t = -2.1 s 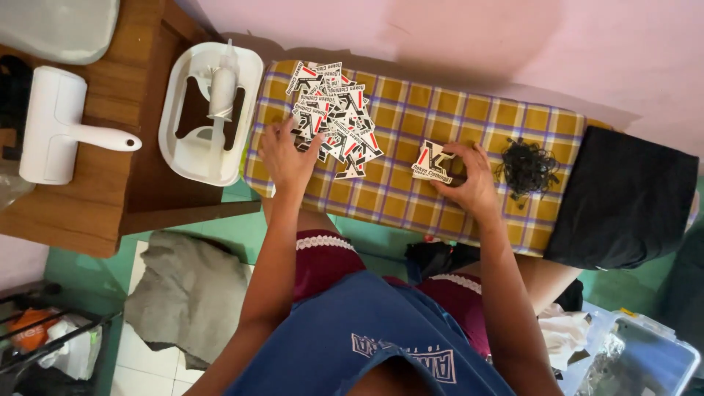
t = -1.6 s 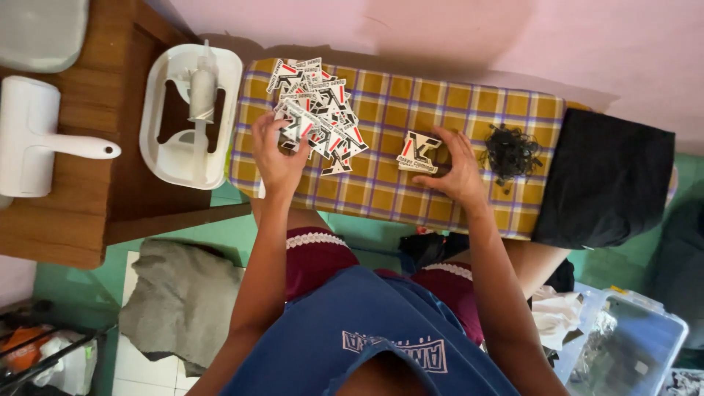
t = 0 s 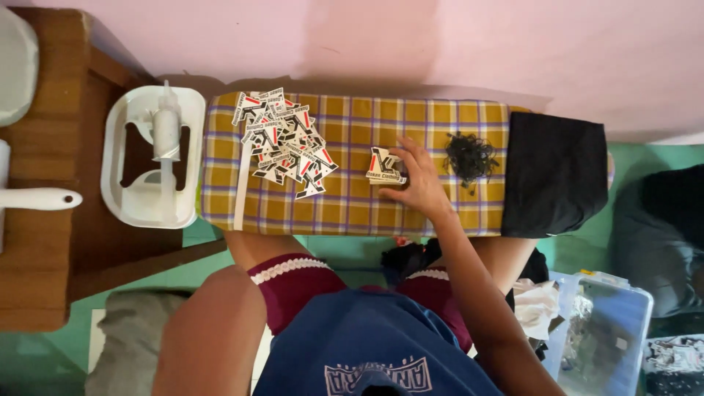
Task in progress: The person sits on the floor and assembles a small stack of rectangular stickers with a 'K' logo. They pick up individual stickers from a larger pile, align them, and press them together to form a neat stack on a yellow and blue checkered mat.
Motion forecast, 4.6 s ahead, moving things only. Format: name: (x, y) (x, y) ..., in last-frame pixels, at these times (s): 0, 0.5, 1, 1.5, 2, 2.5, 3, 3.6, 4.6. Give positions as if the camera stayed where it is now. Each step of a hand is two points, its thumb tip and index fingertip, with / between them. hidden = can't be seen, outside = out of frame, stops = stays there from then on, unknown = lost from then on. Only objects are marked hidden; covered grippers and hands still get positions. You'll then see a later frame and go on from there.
stack of K-logo stickers: (385, 166) (381, 167) (387, 168) (388, 164) (388, 168) (388, 170) (390, 181) (383, 191) (378, 196)
right hand: (379, 194)/(390, 154) (385, 190)/(388, 164) (389, 189)/(398, 173) (387, 186)/(393, 169) (393, 186)/(396, 175) (390, 187)/(395, 173) (384, 196)/(396, 184) (377, 205)/(390, 195) (374, 208)/(382, 175)

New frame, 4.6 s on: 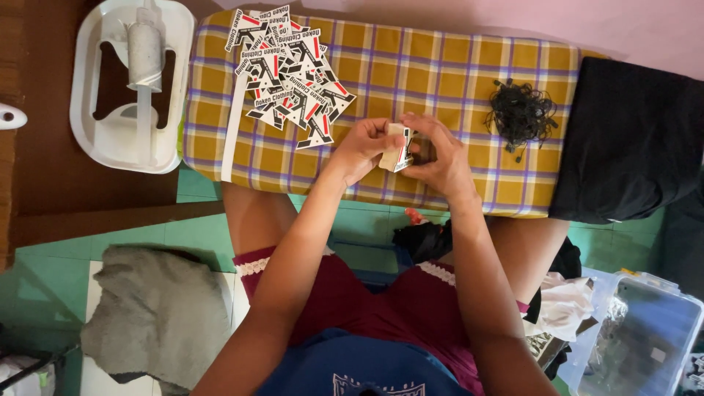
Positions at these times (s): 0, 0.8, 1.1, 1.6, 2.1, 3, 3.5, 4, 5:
stack of K-logo stickers: (396, 146) (390, 129) (374, 126) (379, 122) (390, 114) (399, 125) (396, 131) (394, 140) (390, 146)
left hand: (416, 136)/(398, 140) (391, 122)/(396, 111) (356, 118)/(393, 89) (365, 107)/(390, 88) (378, 106)/(390, 88) (390, 121)/(396, 103) (384, 121)/(392, 102) (397, 123)/(409, 101) (399, 141)/(409, 114)
right hand: (388, 166)/(403, 121) (406, 197)/(421, 181) (360, 311)/(347, 317) (359, 302)/(344, 303) (376, 231)/(364, 224) (401, 133)/(414, 97) (370, 160)/(389, 121) (377, 154)/(408, 147) (375, 160)/(403, 152)

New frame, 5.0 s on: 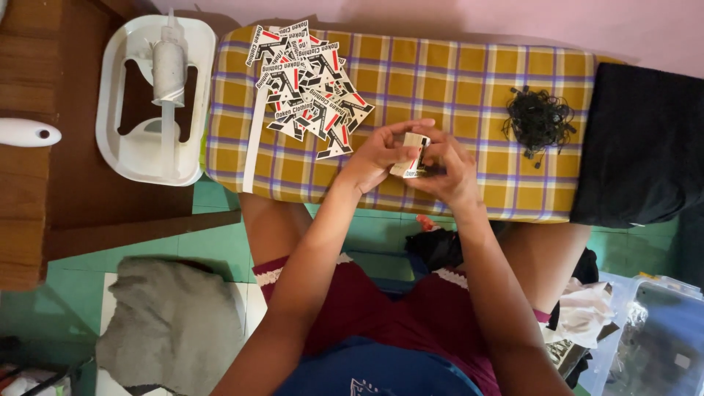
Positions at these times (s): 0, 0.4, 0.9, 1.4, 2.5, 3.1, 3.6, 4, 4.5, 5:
stack of K-logo stickers: (411, 155) (431, 126) (434, 137) (436, 136) (436, 141) (440, 136) (435, 133) stops
single K-logo sticker: hidden hidden hidden (307, 36) (421, 124) (439, 132) stops
left hand: (422, 150)/(429, 123) (403, 133)/(399, 112) (351, 73)/(319, 37) (355, 94)/(329, 61) (417, 110)/(410, 108) (421, 119)/(424, 104) (412, 116)/(407, 98) (385, 125)/(391, 123) (340, 100)/(312, 79) (315, 96)/(315, 90)
right hand: (397, 168)/(425, 161) (420, 150)/(440, 123) (423, 158)/(433, 127) (425, 159)/(435, 128) (425, 161)/(454, 124) (422, 175)/(457, 112) (426, 150)/(443, 124) (425, 151)/(441, 127) (422, 153)/(441, 121) (426, 150)/(440, 115)

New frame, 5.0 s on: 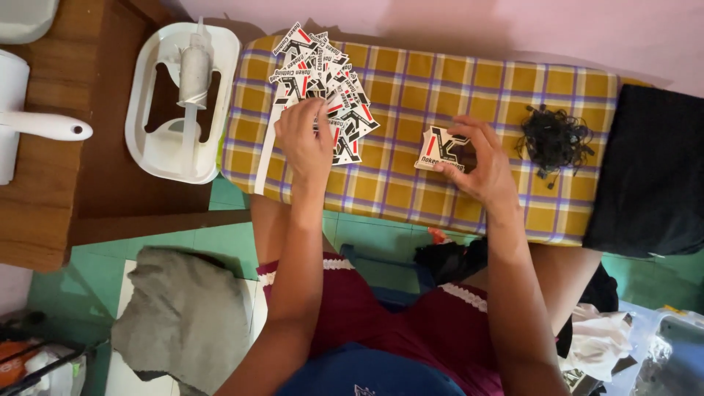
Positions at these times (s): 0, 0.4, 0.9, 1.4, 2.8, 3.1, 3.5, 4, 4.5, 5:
single K-logo sticker: (328, 108) (378, 118) (448, 150) (441, 148) (446, 149) hidden hidden hidden hidden hidden
single K-logo sticker: hidden hidden hidden hidden (414, 141) (439, 139) (447, 143) (441, 144) (438, 152) (437, 155)
left hand: (327, 108)/(327, 102) (359, 126)/(367, 125) (429, 152)/(433, 152) (389, 136)/(411, 119) (420, 156)/(415, 132) (435, 157)/(457, 130) (434, 146)/(438, 121) (438, 172)/(441, 133) (428, 174)/(437, 124) (428, 179)/(433, 133)
right hand: (432, 166)/(449, 132) (446, 161)/(457, 128) (439, 178)/(454, 141) (434, 166)/(446, 141) (428, 180)/(455, 123) (439, 169)/(456, 139) (456, 152)/(465, 145) (434, 165)/(450, 158) (432, 179)/(452, 154) (439, 177)/(449, 161)

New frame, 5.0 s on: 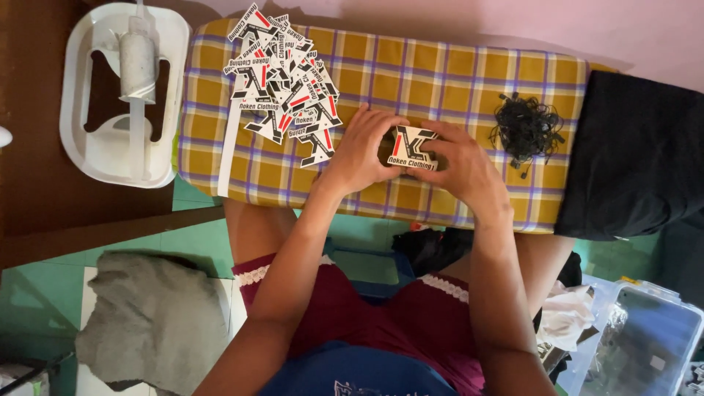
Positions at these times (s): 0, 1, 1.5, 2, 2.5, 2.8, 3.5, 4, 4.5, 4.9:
stack of K-logo stickers: (411, 148) (410, 148) (411, 140) (407, 136) (411, 139) (408, 134) (403, 135) (389, 182) (414, 119) (409, 118)
left hand: (403, 172)/(407, 124) (408, 178)/(407, 122) (412, 175)/(399, 101) (425, 174)/(415, 115) (421, 166)/(412, 112) (416, 166)/(409, 110) (412, 169)/(403, 114) (386, 198)/(411, 124) (413, 140)/(398, 98) (414, 140)/(405, 93)
right hand: (414, 171)/(424, 153) (413, 176)/(419, 155) (397, 176)/(413, 159) (392, 169)/(409, 151) (429, 139)/(426, 122) (415, 136)/(418, 129) (403, 125)/(421, 118) (398, 183)/(378, 153) (415, 136)/(424, 111) (411, 136)/(429, 99)

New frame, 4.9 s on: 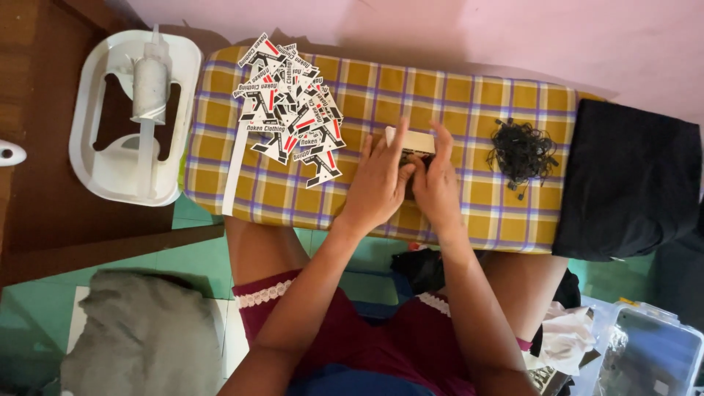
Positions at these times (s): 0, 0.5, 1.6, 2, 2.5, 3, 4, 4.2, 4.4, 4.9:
stack of K-logo stickers: (410, 142) (405, 145) (400, 148) (402, 149) (402, 151) (403, 152) (411, 147) (404, 141) (408, 152) (409, 174)
left hand: (416, 163)/(407, 119) (418, 169)/(407, 127) (392, 137)/(380, 112) (387, 136)/(385, 117) (388, 139)/(385, 119) (405, 163)/(406, 138) (419, 157)/(409, 142) (408, 153)/(397, 141) (415, 163)/(402, 151) (409, 218)/(402, 132)
right hand: (412, 159)/(429, 125) (404, 161)/(410, 130) (395, 160)/(404, 141) (393, 164)/(409, 134) (388, 164)/(401, 139) (401, 168)/(416, 143) (408, 152)/(422, 123) (412, 155)/(427, 126) (419, 160)/(421, 135) (428, 172)/(422, 163)

